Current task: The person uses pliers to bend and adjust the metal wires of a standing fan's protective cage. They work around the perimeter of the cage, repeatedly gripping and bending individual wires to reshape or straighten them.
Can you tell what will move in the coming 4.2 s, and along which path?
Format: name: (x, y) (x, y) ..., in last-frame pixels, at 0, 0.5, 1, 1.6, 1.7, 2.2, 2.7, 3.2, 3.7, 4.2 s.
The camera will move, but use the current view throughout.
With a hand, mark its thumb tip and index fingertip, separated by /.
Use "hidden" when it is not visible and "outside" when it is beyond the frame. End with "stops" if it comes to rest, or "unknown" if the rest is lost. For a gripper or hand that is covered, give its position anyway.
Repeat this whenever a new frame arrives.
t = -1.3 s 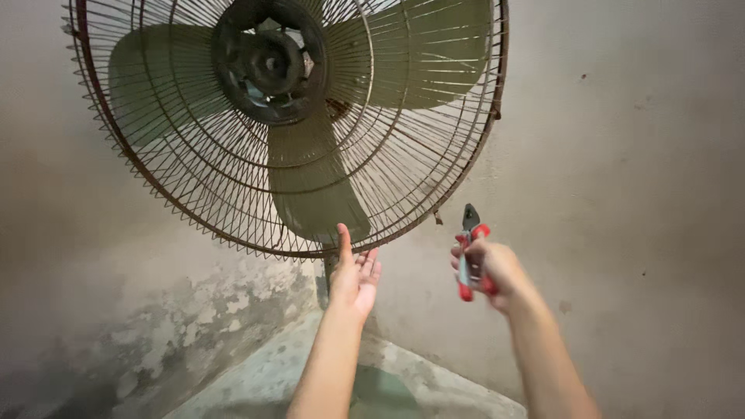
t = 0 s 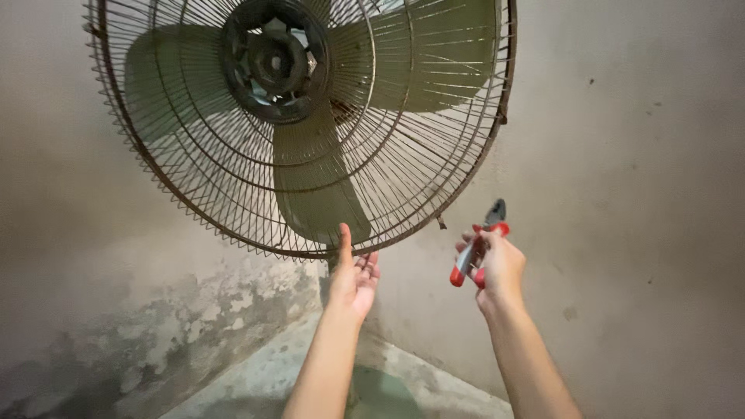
red and gray pliers: (484, 236) (496, 220) (486, 233) (505, 214) (508, 200) (523, 175) (516, 178) (512, 178) (506, 173) (521, 174)
green standing fan with wire cage: (296, 74) (315, 76) (324, 69) stops
left hand: (342, 232)/(359, 238) (325, 229)/(355, 246) (334, 227)/(360, 244) (483, 249)/(479, 241) (481, 241)/(476, 230) (502, 224)/(499, 218) (493, 224)/(489, 220) (496, 222)/(496, 217) (490, 219)/(490, 222) (389, 202)/(421, 240)
right hand: (487, 234)/(476, 231) (493, 223)/(484, 216) (480, 237)/(475, 244) (501, 211)/(488, 215) (508, 201)/(492, 201) (522, 177)/(503, 187) (514, 180)/(494, 189) (520, 176)/(482, 180) (535, 171)/(483, 185) (544, 159)/(496, 196)

